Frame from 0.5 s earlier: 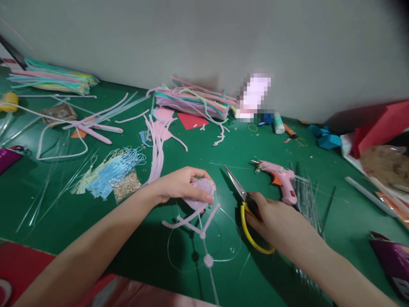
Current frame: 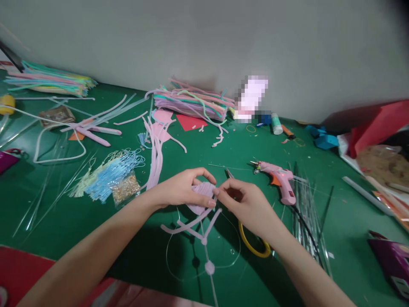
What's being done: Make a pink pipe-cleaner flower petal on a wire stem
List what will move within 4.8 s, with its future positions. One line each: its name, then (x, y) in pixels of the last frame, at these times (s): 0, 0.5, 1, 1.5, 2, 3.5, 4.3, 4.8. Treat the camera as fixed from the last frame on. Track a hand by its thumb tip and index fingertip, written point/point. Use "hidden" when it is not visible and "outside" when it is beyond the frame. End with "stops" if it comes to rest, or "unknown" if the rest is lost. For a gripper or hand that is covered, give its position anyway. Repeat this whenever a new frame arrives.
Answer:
loose length of pink pipe cleaner: (186, 226) (188, 226) (190, 225) (198, 226) (206, 210) hidden hidden hidden
left hand: (219, 207)/(214, 185) (218, 205)/(217, 187) (213, 187)/(213, 184) (214, 189)/(213, 183) (213, 184)/(212, 179) (217, 196)/(214, 188) (218, 200)/(214, 191) (220, 202)/(214, 193)
right hand: (214, 191)/(219, 200) (211, 197)/(215, 204) (213, 203)/(212, 206) (224, 205)/(219, 211) (232, 193)/(228, 192) (220, 196)/(216, 192) stops

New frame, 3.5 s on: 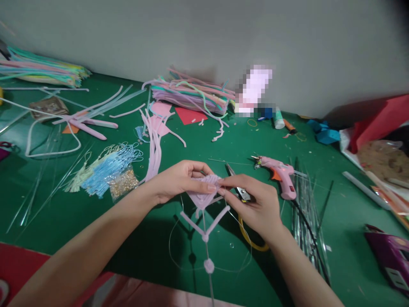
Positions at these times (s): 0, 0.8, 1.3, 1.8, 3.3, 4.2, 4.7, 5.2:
pink pipe-cleaner petal on wire frame: (204, 191) (204, 191) (204, 190) (204, 187) (213, 176) (221, 175) (223, 179) (223, 179)
left hand: (218, 191)/(215, 183) (219, 195)/(214, 186) (221, 197)/(215, 188) (217, 174)/(213, 176) (222, 187)/(223, 179) (208, 161)/(205, 172) (212, 167)/(208, 175) (221, 183)/(216, 184)
right hand: (221, 191)/(217, 187) (220, 192)/(217, 185) (220, 191)/(217, 185) (228, 177)/(219, 177) (218, 184)/(217, 182) (230, 178)/(226, 180) (225, 180)/(221, 182) (224, 184)/(218, 189)

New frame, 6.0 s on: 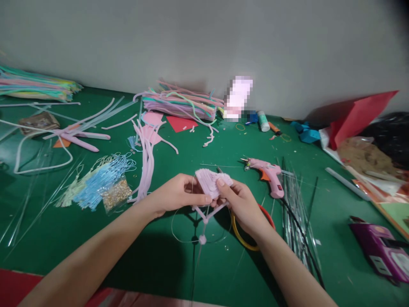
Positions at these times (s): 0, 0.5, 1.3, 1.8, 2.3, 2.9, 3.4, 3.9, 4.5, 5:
pink pipe-cleaner petal on wire frame: (212, 183) (213, 179) (205, 181) (191, 180) (192, 185) (208, 179) (210, 179) (211, 180) (210, 181) (209, 186)
left hand: (214, 202)/(216, 197) (215, 193)/(215, 196) (217, 190)/(221, 171) (207, 171)/(197, 184) (203, 187)/(200, 171) (207, 188)/(209, 183) (209, 188)/(209, 183) (209, 186)/(210, 184) (210, 188)/(209, 184) (211, 185)/(204, 186)
right hand: (215, 182)/(210, 193) (216, 187)/(214, 188) (213, 182)/(215, 167) (211, 185)/(196, 190) (200, 195)/(196, 195) (210, 185)/(204, 187) (208, 187)/(203, 188) (206, 189)/(201, 189) (206, 190)/(204, 194) (212, 186)/(212, 188)

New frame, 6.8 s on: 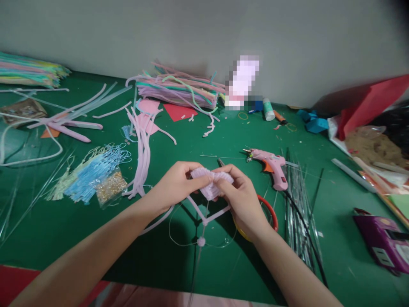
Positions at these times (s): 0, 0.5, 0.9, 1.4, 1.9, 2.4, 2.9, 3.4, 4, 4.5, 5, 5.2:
left hand: (216, 178)/(211, 184) (216, 179)/(211, 185) (215, 177)/(212, 186) (214, 178)/(208, 188) (214, 178)/(209, 188) (214, 175)/(207, 191) (215, 176)/(208, 193) (216, 177)/(209, 188) (216, 175)/(209, 184) (214, 177)/(206, 184) stops
right hand: (214, 179)/(214, 176) (216, 178)/(216, 176) (215, 179)/(217, 176) (216, 183)/(217, 176) (214, 181)/(216, 177) (219, 172)/(218, 184) (218, 173)/(220, 185) (215, 180)/(220, 187) (222, 170)/(222, 190) (213, 185)/(214, 193) (208, 194)/(214, 196) (217, 177)/(218, 198)

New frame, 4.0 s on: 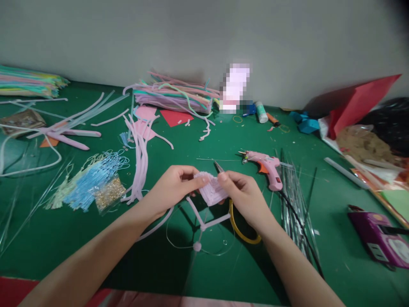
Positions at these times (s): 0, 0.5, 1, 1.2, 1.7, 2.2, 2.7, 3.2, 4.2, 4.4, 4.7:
pink pipe-cleaner petal on wire frame: (212, 188) (207, 188) (210, 188) (210, 190) (209, 187) (208, 180) (207, 182) (209, 179) (205, 170) stops
left hand: (211, 178)/(205, 187) (210, 180)/(202, 187) (210, 181)/(203, 188) (211, 183)/(202, 189) (208, 177)/(202, 187) (209, 182)/(206, 185) (210, 193)/(211, 187) (210, 188)/(214, 180) (206, 178)/(206, 175) (209, 186)/(207, 182) (207, 186)/(207, 184)
right hand: (217, 173)/(218, 192) (209, 188)/(211, 196) (204, 197)/(211, 198) (212, 180)/(214, 200) (225, 169)/(215, 198) (226, 166)/(216, 191) (217, 174)/(211, 188) (210, 188)/(209, 192) (200, 197)/(201, 196) (198, 200)/(203, 199) (197, 201)/(201, 200)

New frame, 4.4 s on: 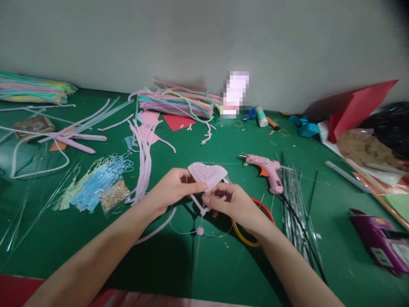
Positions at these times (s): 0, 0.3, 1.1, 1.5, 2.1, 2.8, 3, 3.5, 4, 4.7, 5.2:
scissors with red and yellow handles: (236, 199) (236, 199) (236, 199) (236, 199) (236, 199) (236, 199) (236, 199) (236, 199) (236, 199) (260, 193) (244, 192)
pink pipe-cleaner petal on wire frame: (207, 175) (207, 176) (209, 170) (210, 171) (209, 174) (209, 163) (214, 175) (217, 175) (216, 174) (211, 169) (215, 170)
left hand: (211, 189)/(209, 185) (209, 188)/(209, 187) (211, 185)/(205, 192) (210, 186)/(205, 193) (215, 187)/(211, 190) (206, 169)/(206, 184) (206, 172)/(214, 185) (207, 182)/(213, 160) (195, 161)/(207, 157) (190, 157)/(199, 150) (191, 159)/(200, 151)
right hand: (200, 202)/(205, 202) (200, 203)/(203, 202) (239, 164)/(224, 180) (232, 168)/(227, 178) (222, 176)/(222, 176) (221, 175)/(227, 151) (225, 170)/(223, 163) (232, 167)/(228, 168) (242, 204)/(248, 186) (237, 213)/(259, 184) (238, 202)/(250, 182)

